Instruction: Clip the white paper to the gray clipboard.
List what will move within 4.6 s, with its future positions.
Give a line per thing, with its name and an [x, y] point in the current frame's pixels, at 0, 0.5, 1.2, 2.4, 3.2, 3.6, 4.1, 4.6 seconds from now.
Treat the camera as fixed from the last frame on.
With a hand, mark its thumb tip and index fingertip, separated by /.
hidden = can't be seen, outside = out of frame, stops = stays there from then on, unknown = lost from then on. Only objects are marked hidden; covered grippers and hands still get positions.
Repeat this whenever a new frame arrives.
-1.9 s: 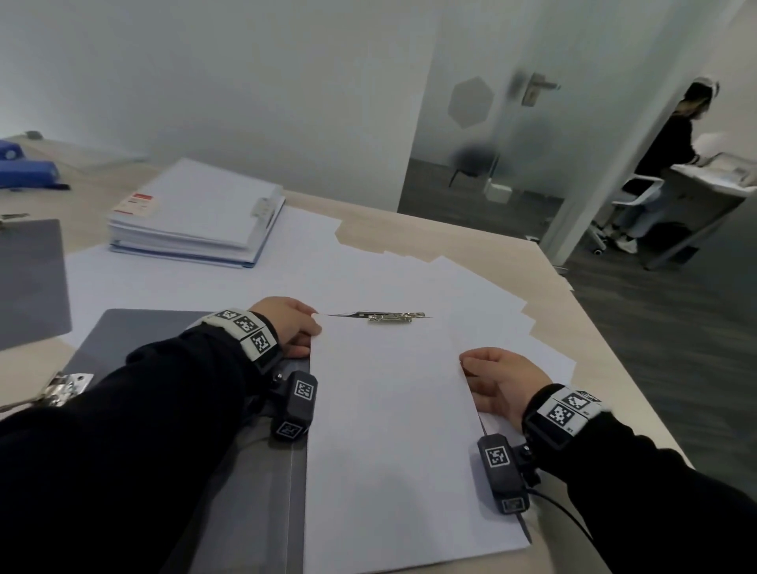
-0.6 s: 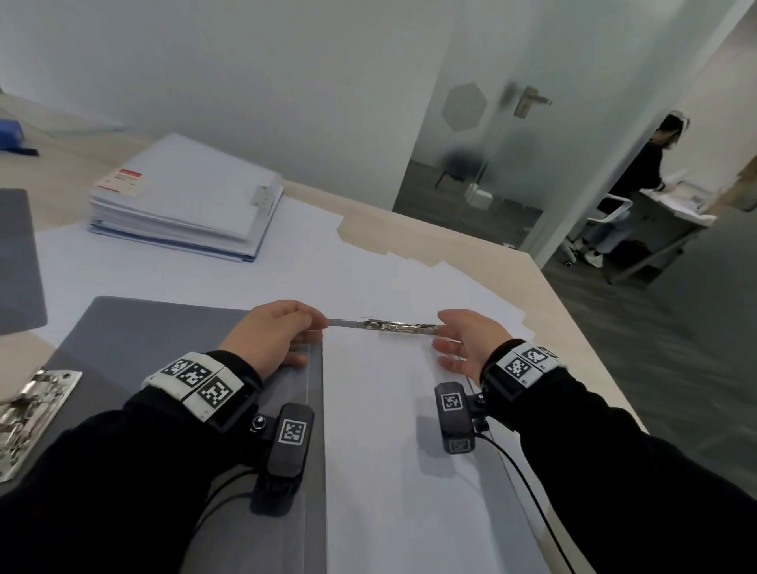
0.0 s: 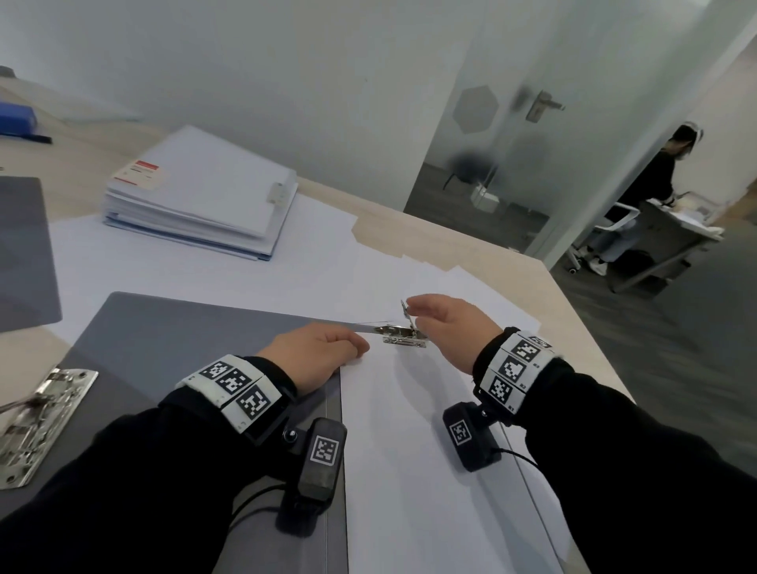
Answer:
gray clipboard folder: [319, 414] [319, 414] [319, 414] [319, 471] [307, 461] [335, 420] stops
white paper sheaf: [426, 456] [423, 456] [422, 462] [415, 440] stops
white paper sheaf: [455, 290] [455, 290] [455, 290] [455, 290] [455, 290] [456, 333] [438, 328] [425, 321]
left hand: [354, 349]/[375, 350] [361, 352]/[377, 354] [362, 346]/[377, 350] [414, 329]/[411, 317] [418, 358]/[404, 331] [424, 352]/[402, 342] [412, 334]/[379, 307] [405, 339]/[383, 299]
right hand: [421, 317]/[406, 298] [423, 335]/[385, 309] [408, 346]/[374, 334] [618, 409]/[603, 413] [592, 367]/[578, 372] [558, 341]/[547, 358] [542, 328]/[545, 347] [499, 303]/[504, 318]

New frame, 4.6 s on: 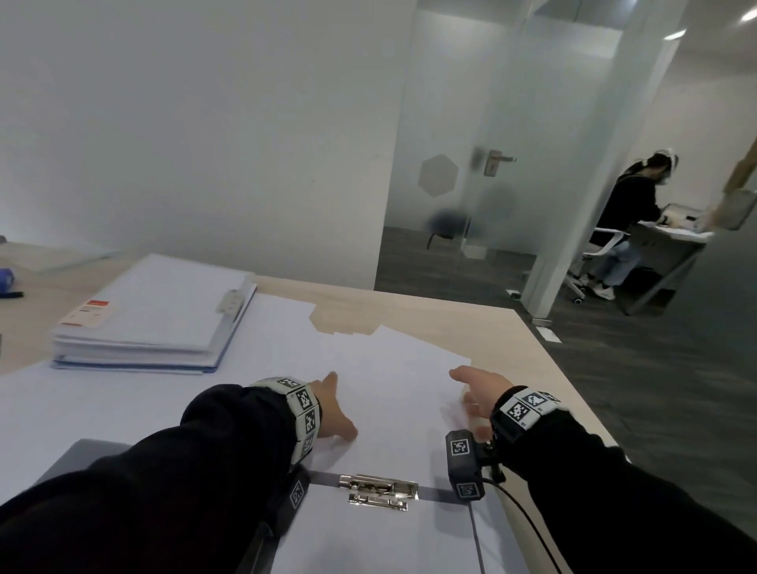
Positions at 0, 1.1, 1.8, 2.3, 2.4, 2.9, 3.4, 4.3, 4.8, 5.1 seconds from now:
gray clipboard folder: [267, 550] [267, 550] [267, 550] [267, 550] [267, 550] [267, 550] [267, 550] [267, 550] [267, 550] outside
white paper sheaf: [400, 396] [380, 391] [388, 376] [428, 339] [450, 314] [511, 271] [492, 359] [476, 410] [470, 433] [517, 407]
left hand: [350, 432]/[330, 389] [322, 438]/[315, 392] [321, 430]/[313, 381] [340, 417]/[318, 376] [342, 409]/[321, 372] [415, 275]/[395, 243] [414, 430]/[420, 408] [427, 424]/[434, 410] [381, 467]/[391, 456] outside/[265, 573]
right hand: [447, 373]/[456, 388] [399, 359]/[414, 376] [396, 368]/[420, 384] [456, 340]/[459, 344] [484, 325]/[489, 333] [614, 292]/[641, 331] [668, 442]/[592, 456] [582, 456]/[578, 439] [559, 508]/[542, 502] [566, 501]/[564, 496]

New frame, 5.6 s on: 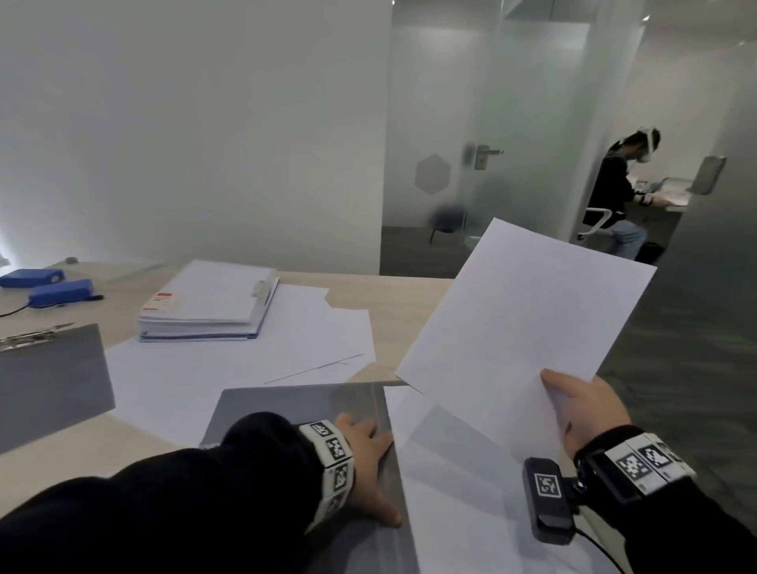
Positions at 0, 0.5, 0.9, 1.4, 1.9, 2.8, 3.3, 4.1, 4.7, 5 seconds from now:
gray clipboard folder: [384, 533] [431, 484] [409, 487] stops
white paper sheaf: [473, 503] [531, 514] [509, 412] stops
white paper sheaf: [526, 337] [544, 357] [414, 398] [356, 456] [368, 456] [356, 476] [363, 480] stops
left hand: [400, 522]/[394, 432] [428, 403]/[422, 377] [248, 397]/[257, 388] [252, 477]/[282, 435] [285, 419]/[281, 428] [280, 420]/[276, 429] [280, 419]/[275, 427] [281, 420]/[277, 427] [282, 422]/[277, 428] [262, 402]/[272, 432]
right hand: [541, 372]/[542, 368] [560, 396]/[556, 391] [451, 420]/[447, 409] [396, 456]/[396, 442] [411, 459]/[409, 445] [394, 467]/[393, 451] [432, 453]/[439, 460] [424, 443]/[425, 451] [430, 444]/[423, 449] [432, 438]/[423, 437]

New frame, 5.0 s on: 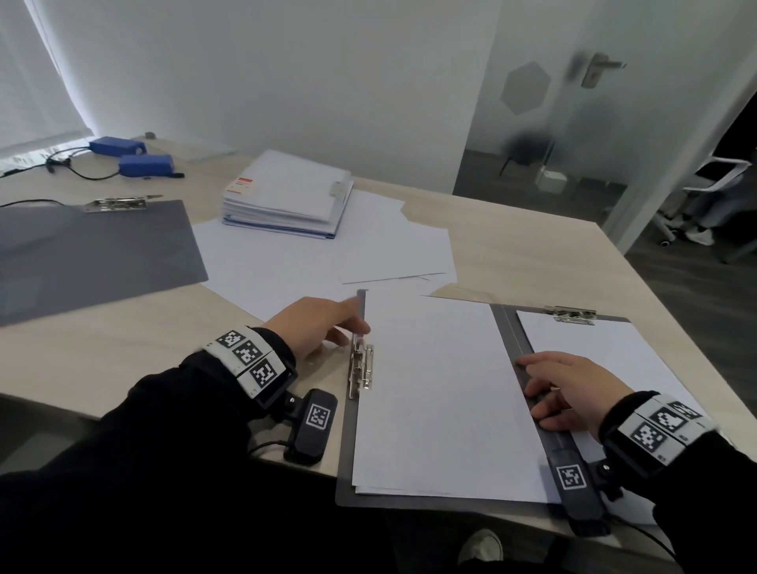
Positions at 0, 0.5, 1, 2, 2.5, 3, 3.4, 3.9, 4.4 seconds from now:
gray clipboard folder: [532, 400] [532, 400] [532, 400] [532, 400] [532, 400] [564, 407] [638, 406] [718, 369] [668, 418]
white paper sheaf: [615, 355] [615, 355] [615, 355] [615, 355] [615, 355] [615, 355] [615, 355] [707, 503] hidden
white paper sheaf: [444, 391] [441, 389] [442, 391] [442, 391] [442, 391] [446, 385] [526, 359] hidden hidden
left hand: [361, 298]/[365, 328] [364, 352]/[363, 338] [368, 352]/[365, 336] [367, 391]/[359, 335] [363, 393]/[359, 334] [389, 349]/[369, 326] [489, 257]/[473, 234] [658, 395]/[656, 362] [636, 400]/[586, 363]
right hand: [528, 368]/[515, 365] [530, 373]/[512, 371] [529, 371]/[510, 368] [526, 377]/[504, 365] [528, 378]/[510, 365] [536, 389]/[523, 374] [588, 373]/[550, 373] outside outside

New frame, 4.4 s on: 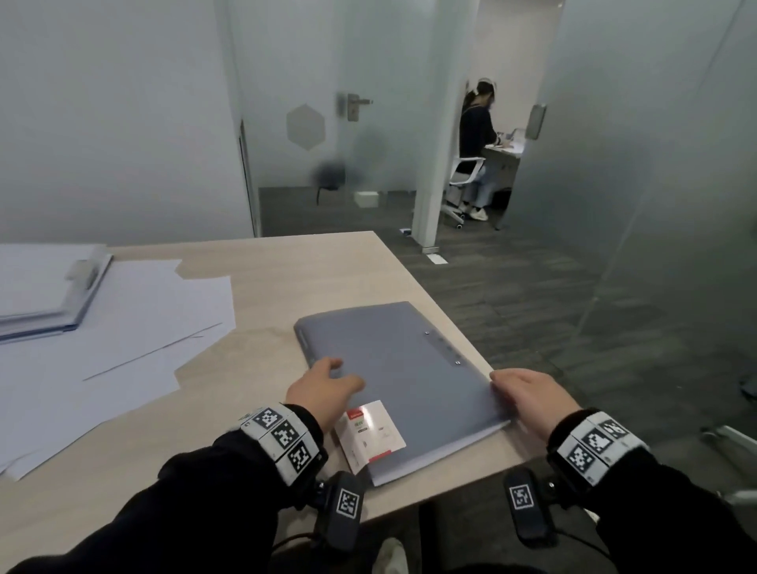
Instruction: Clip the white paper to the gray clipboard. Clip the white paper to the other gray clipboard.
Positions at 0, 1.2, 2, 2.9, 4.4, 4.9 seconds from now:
gray clipboard folder: [402, 381] [242, 272] [18, 249] outside outside outside
loose white paper sheets: [95, 355] [95, 355] [95, 355] [95, 355] [95, 355] [80, 368]
left hand: [365, 380]/[345, 360] [164, 350]/[153, 319] outside outside outside outside
right hand: [495, 378]/[494, 395] [320, 351]/[310, 337] [103, 297]/[92, 281] [60, 277]/[74, 285] [140, 355]/[155, 339] [71, 356]/[81, 322]

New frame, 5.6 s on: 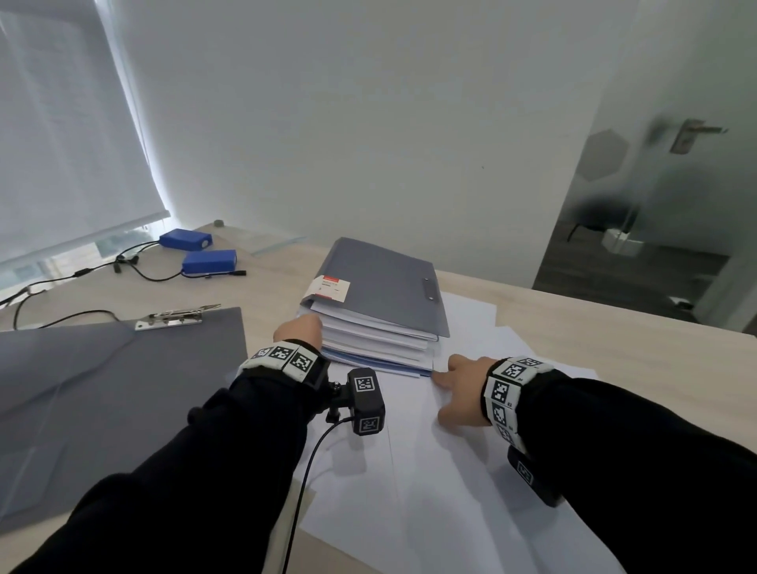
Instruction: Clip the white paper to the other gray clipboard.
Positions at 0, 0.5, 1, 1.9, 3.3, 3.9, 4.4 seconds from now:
gray clipboard folder: [381, 288] [380, 288] [379, 285] [382, 295] [416, 316] stops
stack of white and blue folders: [373, 343] [369, 337] [366, 328] [356, 356] [377, 371] stops
loose white paper sheets: [432, 444] [436, 449] [452, 466] [553, 478] [604, 540] [598, 536] [594, 524]
left hand: [310, 330]/[302, 319] [358, 310]/[341, 340] [385, 303]/[342, 321] [370, 340]/[363, 349] outside/[573, 510] outside/[598, 563] outside/[580, 528]
right hand: [441, 414]/[440, 387] [426, 422]/[436, 378] [441, 434]/[442, 374] [659, 571]/[623, 490] outside outside outside

